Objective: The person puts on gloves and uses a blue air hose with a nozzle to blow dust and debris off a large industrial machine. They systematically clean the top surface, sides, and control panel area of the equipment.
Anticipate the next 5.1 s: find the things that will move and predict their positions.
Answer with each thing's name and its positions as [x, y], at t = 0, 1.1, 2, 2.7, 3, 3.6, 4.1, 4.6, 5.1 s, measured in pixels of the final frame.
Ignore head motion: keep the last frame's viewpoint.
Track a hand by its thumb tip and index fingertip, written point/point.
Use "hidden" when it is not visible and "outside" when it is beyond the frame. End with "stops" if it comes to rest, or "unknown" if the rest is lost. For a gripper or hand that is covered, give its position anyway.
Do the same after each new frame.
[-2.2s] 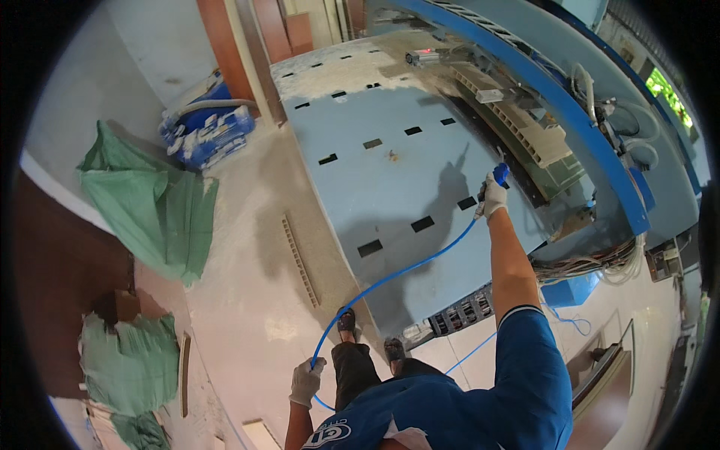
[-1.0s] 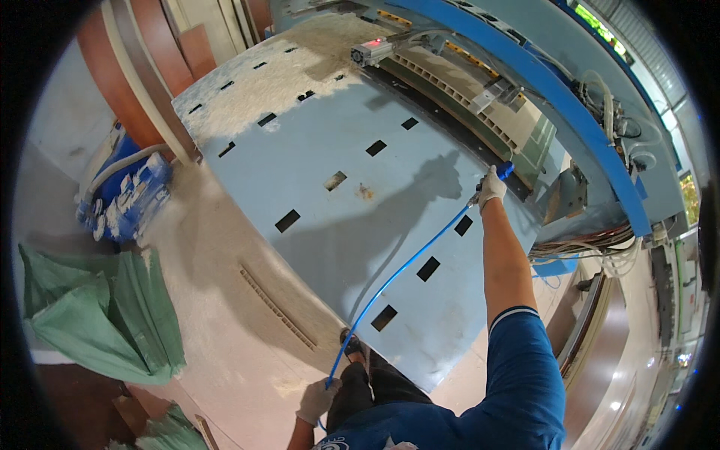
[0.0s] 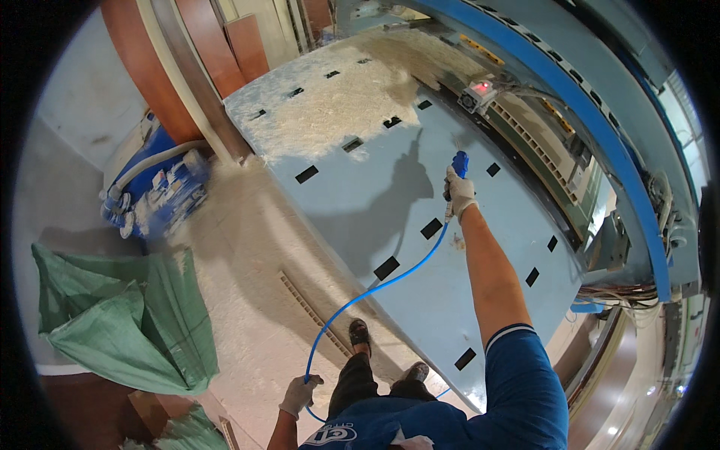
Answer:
blue air blow gun: [459, 166] [369, 211] [299, 192] [435, 144] [411, 122] [357, 104] [450, 127] [456, 122] [453, 112]
blue air hose: [362, 296] [273, 302] [252, 291] [321, 234] [317, 230] [296, 224] [344, 234] [358, 232] [362, 229]
left hand: [317, 378]/[321, 385] [272, 373]/[283, 381] [254, 354]/[267, 361] [271, 316]/[273, 325] [267, 309]/[269, 321] [263, 308]/[267, 320] [277, 310]/[276, 319] [285, 308]/[283, 315] [289, 300]/[287, 309]
right hand: [448, 165]/[448, 180] [357, 209]/[352, 224] [291, 197]/[291, 215] [425, 138]/[419, 150] [402, 120]/[398, 131] [349, 105]/[346, 119] [439, 122]/[433, 132] [445, 117]/[440, 129] [441, 109]/[437, 120]

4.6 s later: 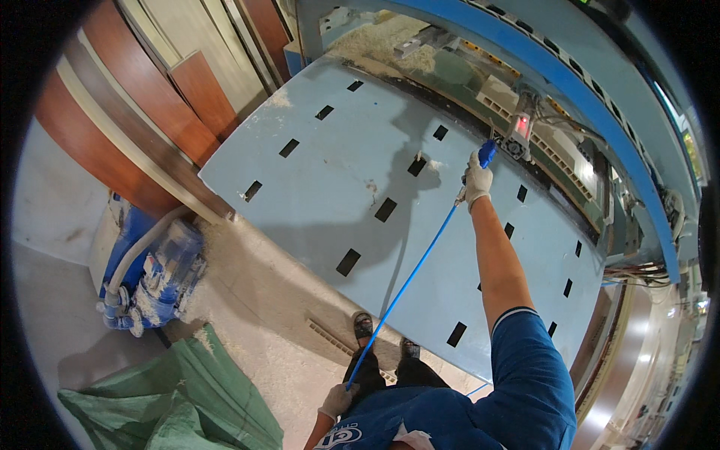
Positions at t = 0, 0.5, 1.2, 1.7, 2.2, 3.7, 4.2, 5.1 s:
blue air blow gun: [486, 155] [480, 144] [418, 118] [416, 119] [437, 152] [529, 320] [541, 388] [544, 437]
blue air hose: [403, 289] [406, 285] [384, 276] [365, 271] [342, 281] [406, 389] hidden hidden
left hand: [358, 386]/[355, 390] [361, 380]/[358, 385] [354, 378]/[352, 384] [350, 378]/[349, 385] [341, 378]/[342, 387] [364, 445]/[367, 448] unknown
right hand: [473, 152]/[469, 165] [467, 142]/[464, 155] [406, 121]/[407, 135] [403, 119]/[400, 132] [425, 150]/[421, 163] [520, 325]/[511, 334] [537, 388]/[526, 394] [543, 436]/[536, 432]

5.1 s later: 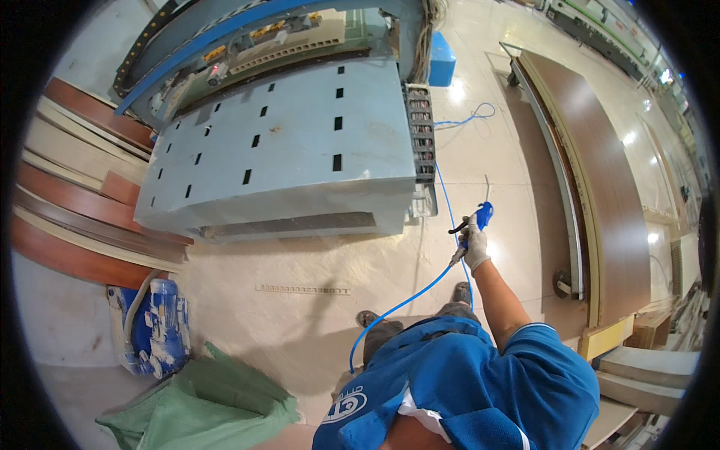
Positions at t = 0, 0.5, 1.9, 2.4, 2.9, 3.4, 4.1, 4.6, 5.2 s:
blue air blow gun: [481, 217] [556, 243] [579, 147] [541, 85] [519, 51] [494, 16] outside outside outside
blue air hose: hidden [469, 301] [531, 165] [511, 128] [501, 105] [497, 76] [441, 22] [416, 34] [411, 37]
right hand: [472, 214]/[463, 220] [549, 237]/[543, 241] [575, 144]/[571, 145] [538, 82]/[533, 85] [518, 50]/[512, 52] [494, 16]/[488, 20] outside outside outside

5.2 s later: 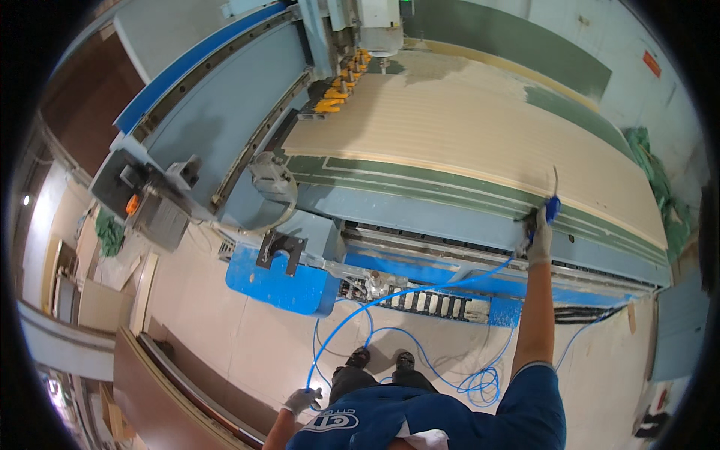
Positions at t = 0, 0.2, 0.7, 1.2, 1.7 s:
blue air blow gun: [550, 210] [543, 273] [499, 364] [463, 399] [457, 433]
blue air hose: [385, 298] [379, 315] [392, 389] [374, 428] [386, 448]
left hand: [320, 391]/[320, 398] [323, 394]/[322, 399] [338, 402]/[332, 402] [320, 440]/[315, 440] outside/[328, 448]
right hand: [544, 207]/[534, 213] [537, 268]/[527, 272] [501, 356]/[493, 362] [469, 393]/[461, 399] [469, 424]/[458, 432]

